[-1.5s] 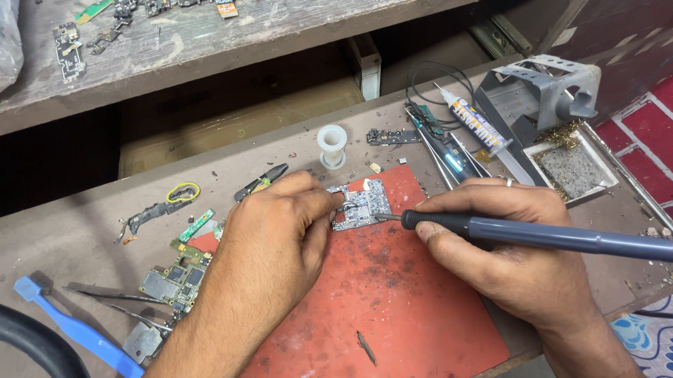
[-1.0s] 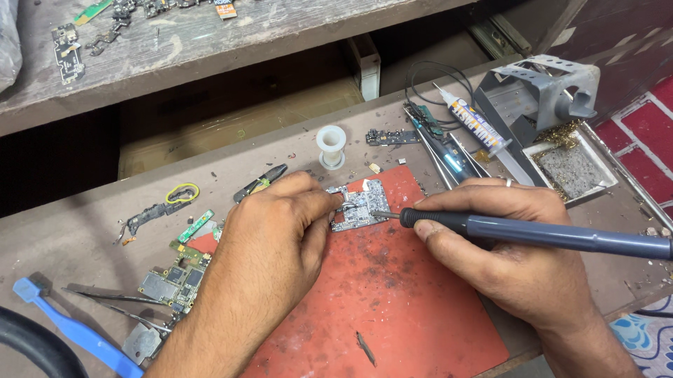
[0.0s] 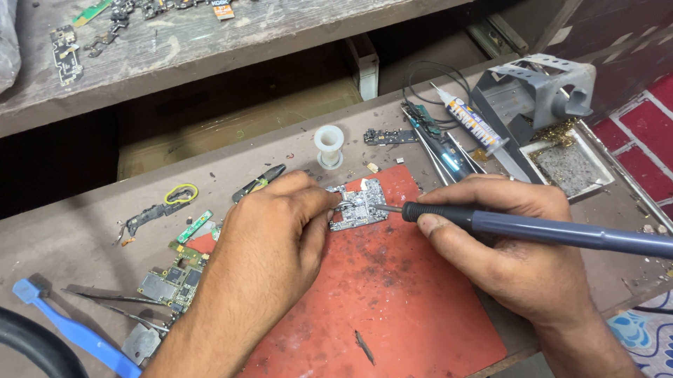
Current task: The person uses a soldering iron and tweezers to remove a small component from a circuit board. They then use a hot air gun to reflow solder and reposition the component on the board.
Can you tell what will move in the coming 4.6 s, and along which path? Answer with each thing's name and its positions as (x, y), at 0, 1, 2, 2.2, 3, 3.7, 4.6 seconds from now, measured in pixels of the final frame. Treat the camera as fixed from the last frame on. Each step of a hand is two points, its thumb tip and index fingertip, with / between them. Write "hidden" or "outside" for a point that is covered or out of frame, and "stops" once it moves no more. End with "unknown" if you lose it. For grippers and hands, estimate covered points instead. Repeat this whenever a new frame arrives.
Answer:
blue and black soldering iron: (517, 227) (549, 216) (549, 214) (548, 214) (546, 215) (537, 213) (537, 214)
small phone circuit board with square cutouts: (356, 205) (363, 190) (355, 210) (356, 215) (371, 199) (357, 207) (355, 206)
curved-tip metal tweezers: (336, 207) hidden (316, 208) (327, 200) (311, 189) (318, 201) (316, 186)
left hand: (320, 219)/(334, 203) (337, 219)/(330, 205) (329, 211)/(320, 198) (343, 223)/(337, 188) (341, 194)/(335, 194) (339, 224)/(331, 190) (343, 217)/(329, 172)
right hand: (432, 224)/(422, 203) (471, 170)/(465, 144) (472, 170)/(466, 144) (471, 172)/(464, 144) (466, 173)/(460, 147) (462, 174)/(457, 148) (461, 178)/(455, 155)

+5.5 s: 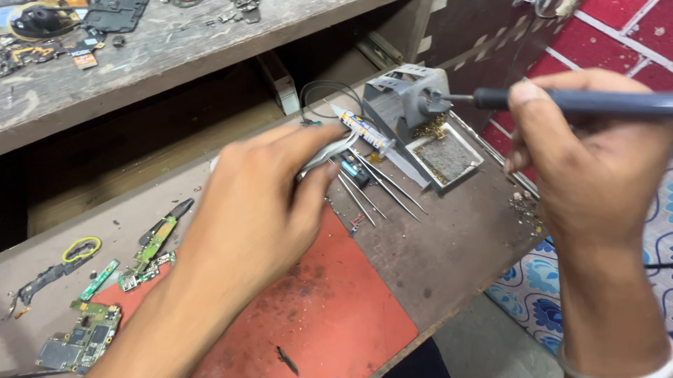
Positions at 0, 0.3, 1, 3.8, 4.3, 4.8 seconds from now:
blue and black soldering iron: (584, 103) (594, 69) (533, 100) hidden hidden hidden
curved-tip metal tweezers: (324, 155) (413, 86) (430, 89) outside outside (90, 273)
left hand: (329, 167)/(332, 135) (406, 106)/(417, 74) (400, 105)/(428, 79) unknown
right hand: (520, 89)/(517, 94) (514, 68)/(516, 78) (467, 97)/(472, 89) outside outside (29, 309)/(19, 267)

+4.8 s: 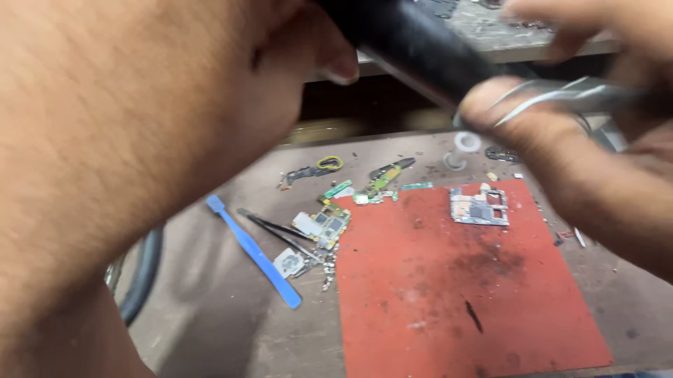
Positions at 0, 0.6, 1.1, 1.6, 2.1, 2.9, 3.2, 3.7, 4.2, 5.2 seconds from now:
curved-tip metal tweezers: (568, 97) (631, 108) (574, 110) (620, 105) (564, 171) (567, 186) (557, 189) stops
black hot air gun with hose: (421, 47) (475, 50) (517, 53) (484, 58) (464, 61) (442, 70) (441, 72) (436, 74) (440, 75) (434, 76)
right hand: (465, 124)/(461, 92) (555, 98)/(543, 96) (512, 97)/(517, 83) (580, 137)/(572, 84) (559, 180)/(554, 159) (555, 192)/(551, 174) (548, 194)/(546, 182) (547, 200)/(544, 187) stops

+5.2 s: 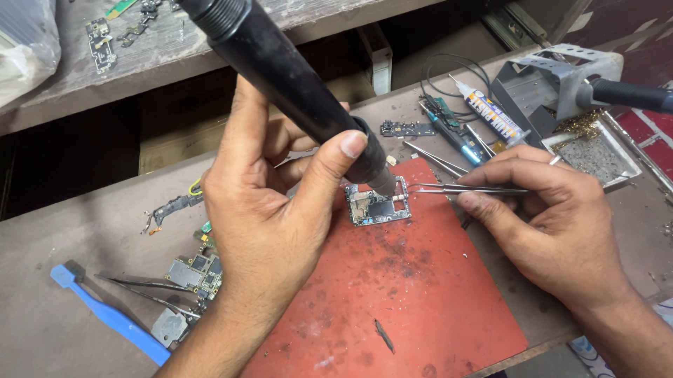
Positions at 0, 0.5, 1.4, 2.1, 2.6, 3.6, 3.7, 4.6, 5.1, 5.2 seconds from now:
black hot air gun with hose: (291, 86) (283, 86) (289, 77) (286, 84) (305, 91) (302, 86) stops
right hand: (467, 200)/(462, 185) (470, 199)/(466, 183) (470, 196)/(467, 180) (466, 195)/(463, 177) (465, 201)/(462, 185) (471, 194)/(467, 178) (474, 189)/(475, 172) (463, 199)/(460, 184) stops

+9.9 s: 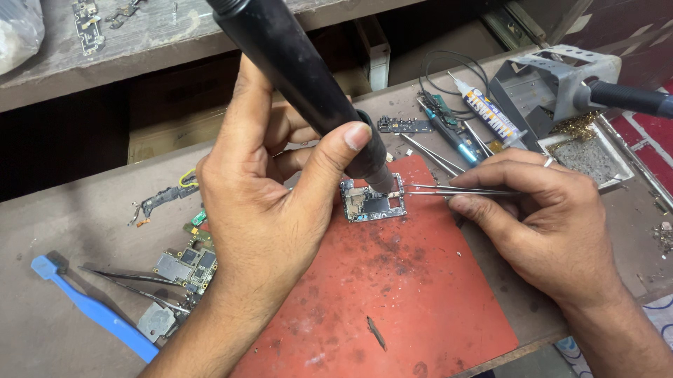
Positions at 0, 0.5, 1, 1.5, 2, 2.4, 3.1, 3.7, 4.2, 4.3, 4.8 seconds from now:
black hot air gun with hose: (298, 73) (302, 77) (303, 75) (293, 73) (298, 76) (293, 76) (296, 79) (292, 78) (298, 76) (297, 77) (297, 88)

